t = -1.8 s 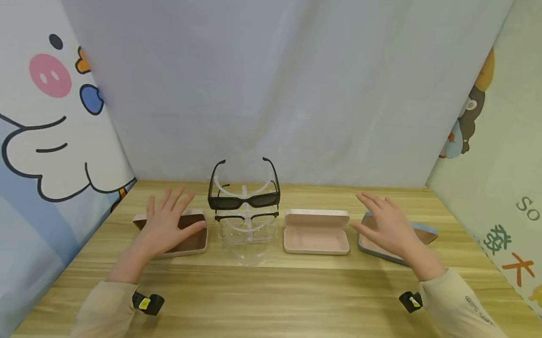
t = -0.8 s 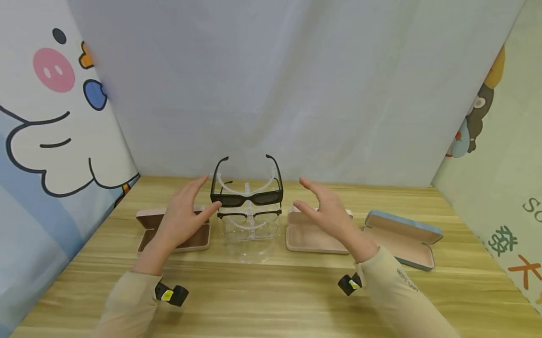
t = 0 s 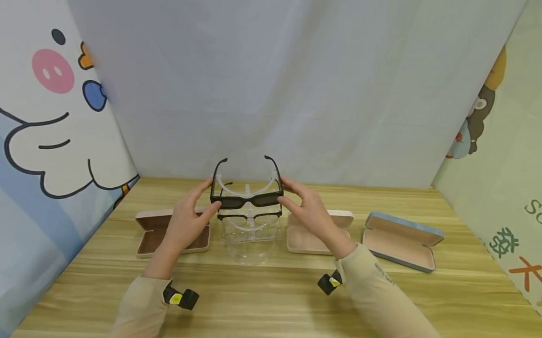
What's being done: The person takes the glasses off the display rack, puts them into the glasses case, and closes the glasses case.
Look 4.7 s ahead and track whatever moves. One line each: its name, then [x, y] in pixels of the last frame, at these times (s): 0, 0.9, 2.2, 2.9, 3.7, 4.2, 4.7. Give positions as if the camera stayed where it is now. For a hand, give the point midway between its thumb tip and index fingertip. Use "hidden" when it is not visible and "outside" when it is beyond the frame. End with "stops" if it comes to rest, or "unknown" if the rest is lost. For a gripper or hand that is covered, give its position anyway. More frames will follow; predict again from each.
black sunglasses: [247, 199] [276, 191] [318, 190] [325, 191] [347, 196] [358, 201] [365, 211]
left hand: [216, 189] [240, 182] [281, 185] [289, 190] [306, 195] [317, 199] [323, 207]
right hand: [276, 186] [306, 180] [343, 181] [349, 183] [371, 193] [380, 197] [388, 209]

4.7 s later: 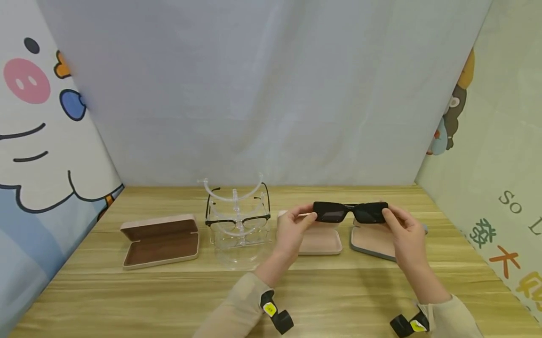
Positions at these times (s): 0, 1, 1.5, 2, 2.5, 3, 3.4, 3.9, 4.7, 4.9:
black sunglasses: [351, 209] [374, 230] [384, 233] [387, 239] [385, 241] [387, 241] [387, 241] [387, 241] hidden hidden
left hand: [310, 207] [335, 222] [346, 223] [352, 231] [358, 236] [355, 220] [356, 214] [354, 217] [352, 229] [354, 230]
right hand: [372, 206] [392, 228] [403, 233] [406, 241] [404, 242] [409, 230] [410, 221] [404, 227] [405, 242] [405, 242]

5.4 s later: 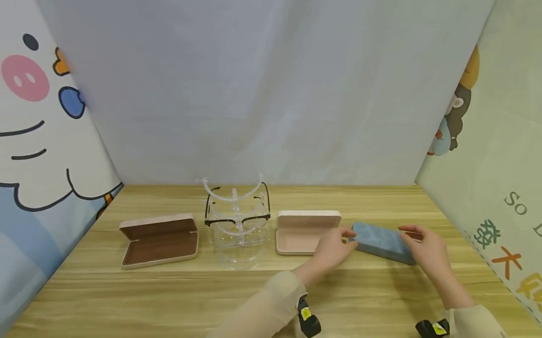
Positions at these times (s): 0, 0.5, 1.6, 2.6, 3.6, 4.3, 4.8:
black half-rim glasses: [238, 223] [238, 223] [238, 223] [239, 223] [245, 220] [261, 221] [272, 219]
left hand: [348, 234] [309, 238] [212, 215] [210, 219] [213, 220] [225, 226] [233, 224]
right hand: [388, 226] [346, 222] [282, 216] [262, 214] [269, 206] [284, 203] [295, 203]

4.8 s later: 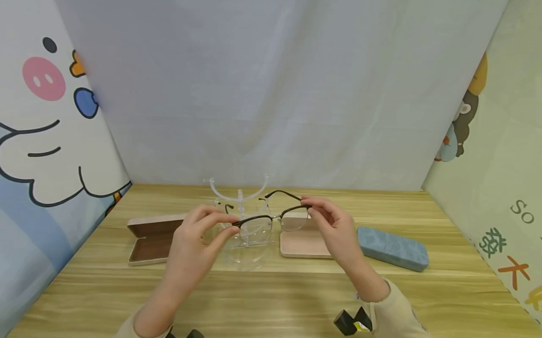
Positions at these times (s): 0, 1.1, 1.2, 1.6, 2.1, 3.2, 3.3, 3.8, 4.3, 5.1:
black half-rim glasses: [276, 220] [302, 209] [304, 208] [313, 200] [319, 194] [318, 196] [319, 197] [323, 199] [323, 198] [330, 217]
left hand: [237, 223] [262, 209] [265, 206] [276, 196] [281, 185] [280, 188] [281, 188] [285, 191] [285, 190] [296, 209]
right hand: [299, 204] [327, 195] [330, 194] [340, 190] [346, 188] [345, 190] [346, 189] [351, 190] [350, 189] [352, 207]

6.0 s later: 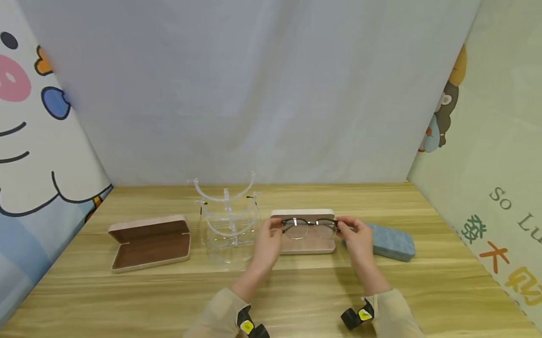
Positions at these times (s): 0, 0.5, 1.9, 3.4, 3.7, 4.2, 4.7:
black half-rim glasses: [311, 226] [304, 233] [305, 240] [305, 240] [305, 240] [305, 240] hidden
left hand: [278, 221] [277, 229] [277, 228] [278, 221] [276, 222] [277, 225] [279, 237]
right hand: [331, 218] [323, 224] [326, 216] [326, 223] [326, 226] [327, 228] [326, 237]

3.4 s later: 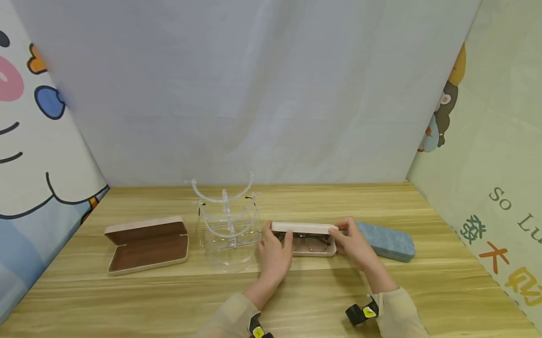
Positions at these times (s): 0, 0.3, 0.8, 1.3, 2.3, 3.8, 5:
thin wire-frame glasses: [231, 240] [231, 240] [231, 240] [231, 240] [231, 240] [233, 233] [247, 224]
left hand: [277, 222] [275, 223] [276, 226] [278, 238] [231, 247] [206, 236] [207, 228]
right hand: [325, 224] [326, 226] [326, 229] [326, 238] [278, 231] [258, 224] [275, 213]

